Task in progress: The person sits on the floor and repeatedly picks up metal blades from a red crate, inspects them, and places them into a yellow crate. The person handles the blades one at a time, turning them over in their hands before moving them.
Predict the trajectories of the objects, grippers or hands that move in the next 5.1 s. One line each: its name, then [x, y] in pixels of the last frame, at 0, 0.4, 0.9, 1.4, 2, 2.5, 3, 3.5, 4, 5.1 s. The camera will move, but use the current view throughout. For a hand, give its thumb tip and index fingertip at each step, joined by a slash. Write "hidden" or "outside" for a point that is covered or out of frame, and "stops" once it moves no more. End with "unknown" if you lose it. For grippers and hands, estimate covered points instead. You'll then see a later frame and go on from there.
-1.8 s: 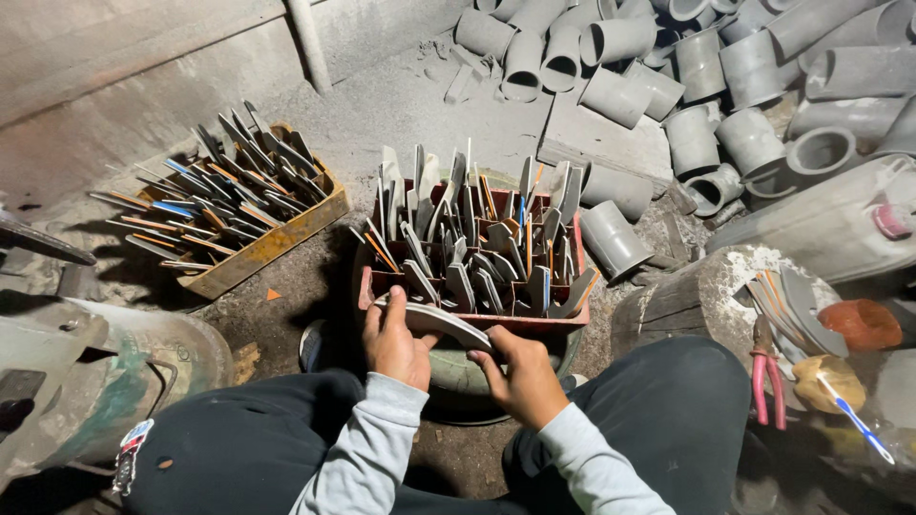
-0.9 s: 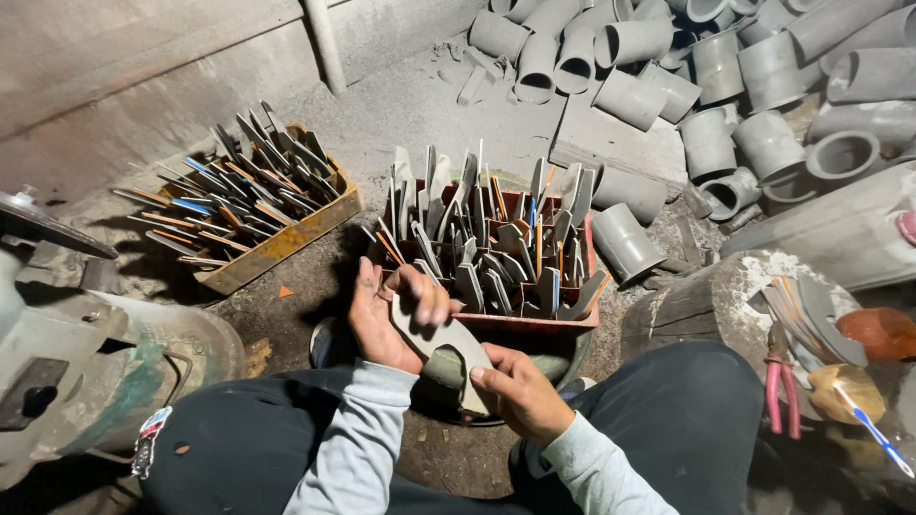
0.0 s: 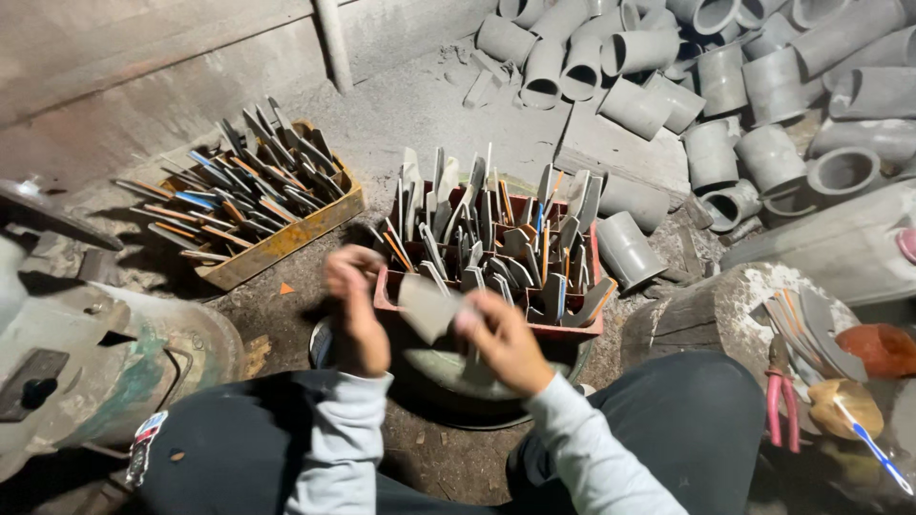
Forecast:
stack of grey curved blades: [434, 308] [388, 256] [381, 255] [380, 292] [392, 295] stops
stack of grey and orange blades: [392, 245] [392, 245] [392, 245] [392, 245] [392, 245] [392, 245] [392, 245] [392, 245] [392, 245] [381, 259]
left hand: [337, 267]/[374, 263] [330, 270]/[336, 274] [353, 268]/[357, 274] [335, 262]/[356, 288] [502, 328]/[527, 315] [499, 333]/[540, 349] [465, 368]/[484, 388] [444, 364]/[474, 377] [390, 260]/[389, 250] [394, 252]/[385, 235]
right hand: [457, 320]/[453, 316] [411, 282]/[413, 262] [396, 286]/[404, 271] [406, 307]/[403, 293] [525, 314]/[516, 318] [538, 351]/[536, 341] [498, 374]/[503, 377] [489, 388]/[495, 379] [508, 349]/[514, 362] [472, 404]/[474, 389]

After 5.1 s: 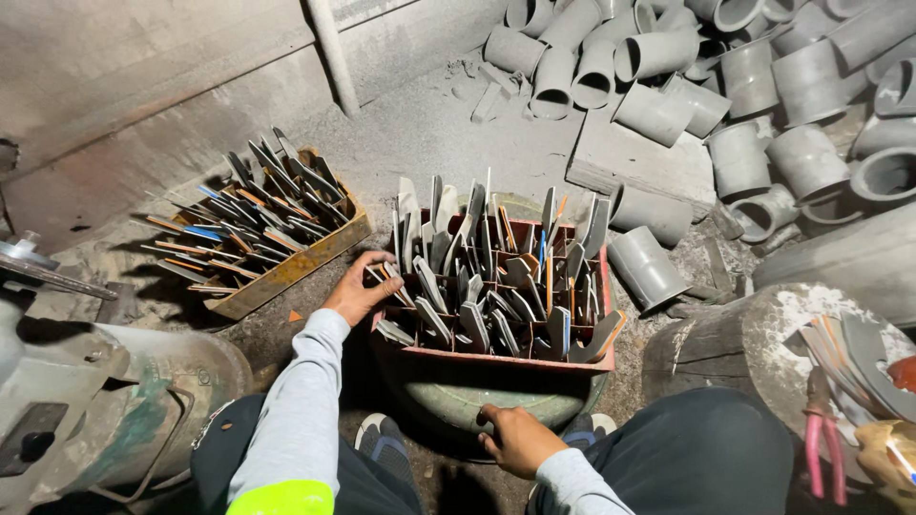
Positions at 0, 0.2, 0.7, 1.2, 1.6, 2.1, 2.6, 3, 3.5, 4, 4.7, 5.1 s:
stack of grey and orange blades: [391, 283] [394, 281] [377, 267] [389, 252] [441, 301] [455, 330] [457, 341] [459, 352] [450, 345] stops
left hand: [401, 278]/[393, 260] [401, 275]/[386, 263] [358, 240]/[359, 242] [370, 222]/[386, 233] [401, 275]/[423, 274] [423, 315]/[431, 309] [388, 314]/[425, 313] [431, 322]/[429, 318] [430, 321]/[440, 306] [429, 320]/[437, 302] [433, 323]/[437, 309] [422, 321]/[428, 308]
right hand: [484, 437]/[487, 419] [485, 436]/[489, 418] [474, 413]/[473, 402] [415, 285]/[426, 286] [470, 331]/[469, 341] [477, 364]/[481, 369] [477, 371]/[492, 348] [463, 398]/[472, 349] [475, 386]/[462, 355] [474, 384]/[466, 361] [492, 375]/[488, 353] [489, 383]/[489, 360]

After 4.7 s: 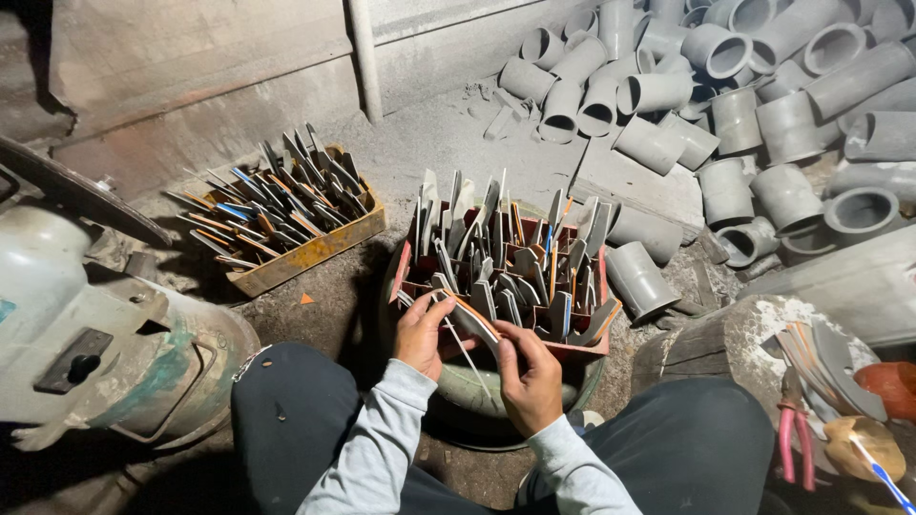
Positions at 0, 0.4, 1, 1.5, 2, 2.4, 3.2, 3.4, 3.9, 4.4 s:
stack of grey and orange blades: [468, 320] [465, 322] [465, 318] [463, 330] [461, 332] [467, 343] [467, 329] [475, 326] [463, 340] [464, 338]
left hand: [449, 300]/[452, 291] [437, 303]/[443, 291] [443, 292]/[458, 280] [439, 294]/[452, 281] [432, 287]/[457, 283] [449, 292]/[459, 282] [461, 295]/[457, 278] [474, 301]/[468, 281] [435, 289]/[441, 281] [434, 293]/[438, 286]
right hand: [504, 342]/[500, 323] [501, 346]/[503, 326] [494, 349]/[489, 315] [476, 369]/[473, 328] [471, 398]/[469, 334] [480, 413]/[474, 339] [483, 386]/[492, 326] [480, 373]/[483, 327] [501, 411]/[498, 337] [484, 399]/[493, 341]

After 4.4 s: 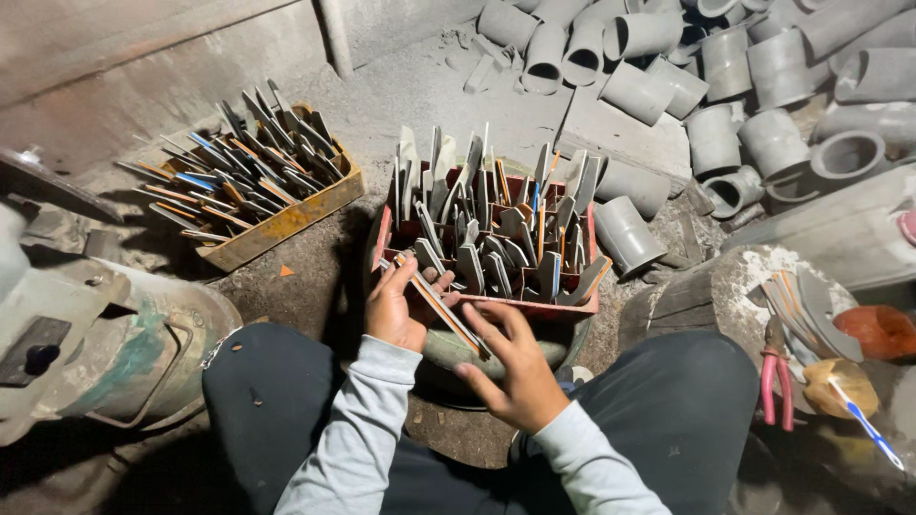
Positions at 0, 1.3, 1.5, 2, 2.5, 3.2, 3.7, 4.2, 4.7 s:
stack of grey and orange blades: [442, 308] [453, 322] [451, 313] [456, 348] [452, 307] [388, 194] [387, 223] [402, 250] [400, 249]
left hand: [409, 261]/[414, 254] [372, 257]/[407, 291] [372, 263]/[416, 282] [407, 267]/[434, 315] [358, 233]/[393, 248] [373, 174]/[365, 153] [369, 205]/[361, 199] [387, 229]/[368, 211] [429, 223]/[410, 216]
right hand: [465, 368]/[472, 310] [489, 305]/[493, 337] [489, 302]/[485, 333] [487, 326]/[490, 363] [473, 302]/[470, 314] [490, 316]/[490, 313] [486, 345]/[490, 331] stops

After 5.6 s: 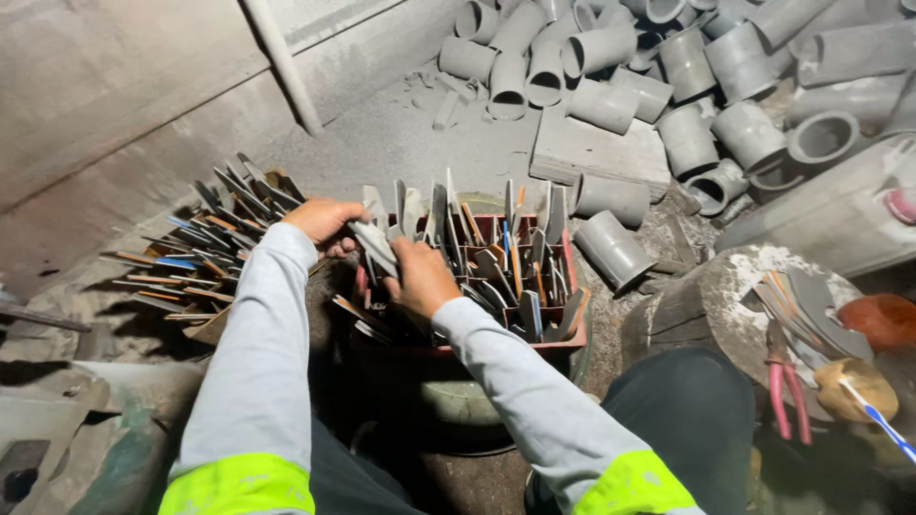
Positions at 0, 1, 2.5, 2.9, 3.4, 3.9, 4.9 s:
stack of grey curved blades: [375, 248] [464, 345] [464, 349] [452, 351] [439, 354] [427, 360] [439, 357]
left hand: [362, 205]/[361, 227] [444, 325]/[446, 316] [416, 323]/[421, 319] [397, 319]/[432, 312] [421, 322]/[429, 314] [410, 320]/[423, 311] [446, 327]/[446, 318]
right hand: [386, 278]/[392, 251] [483, 358]/[483, 352] [501, 358]/[510, 334] [470, 376]/[478, 348] [471, 378]/[454, 348] [462, 412]/[447, 359] [456, 387]/[457, 360]

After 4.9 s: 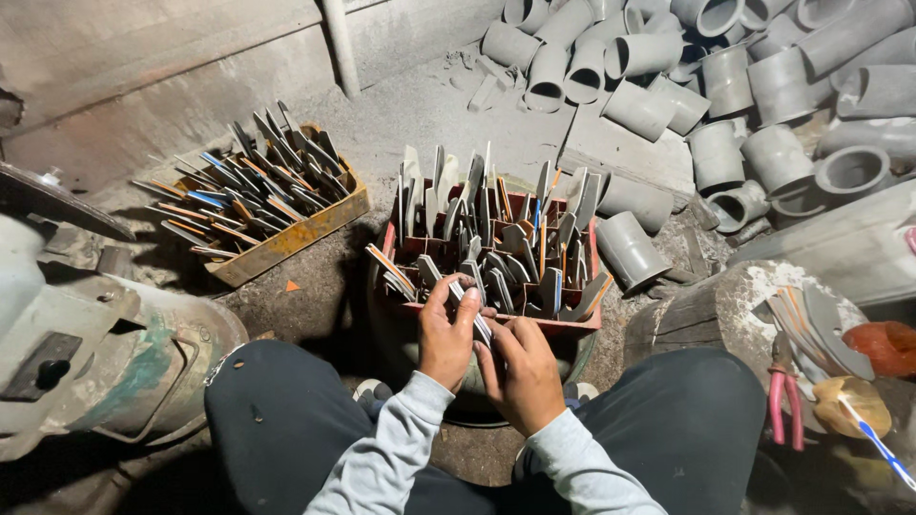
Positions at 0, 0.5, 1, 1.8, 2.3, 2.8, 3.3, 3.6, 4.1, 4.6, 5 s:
stack of grey curved blades: [471, 313] [493, 313] [477, 338] [479, 347] [481, 337] [479, 377] [471, 356] [487, 323] [490, 325] [411, 244] [389, 210]
left hand: [475, 291]/[474, 284] [473, 289]/[471, 272] [404, 265]/[435, 301] [403, 284]/[435, 317] [414, 283]/[461, 299] [461, 305]/[472, 349] [430, 277]/[466, 310] [460, 297]/[466, 288] [478, 300]/[478, 283] [397, 216]/[391, 205] [387, 181]/[378, 164]
right hand: [480, 347]/[485, 321] [505, 325]/[502, 328] [508, 324]/[495, 345] [497, 365]/[504, 342] [513, 334]/[508, 363] [500, 365]/[488, 375] [511, 332]/[495, 363] [515, 340]/[526, 337] [509, 357]/[522, 345] [495, 353]/[502, 332] [472, 399]/[478, 382]

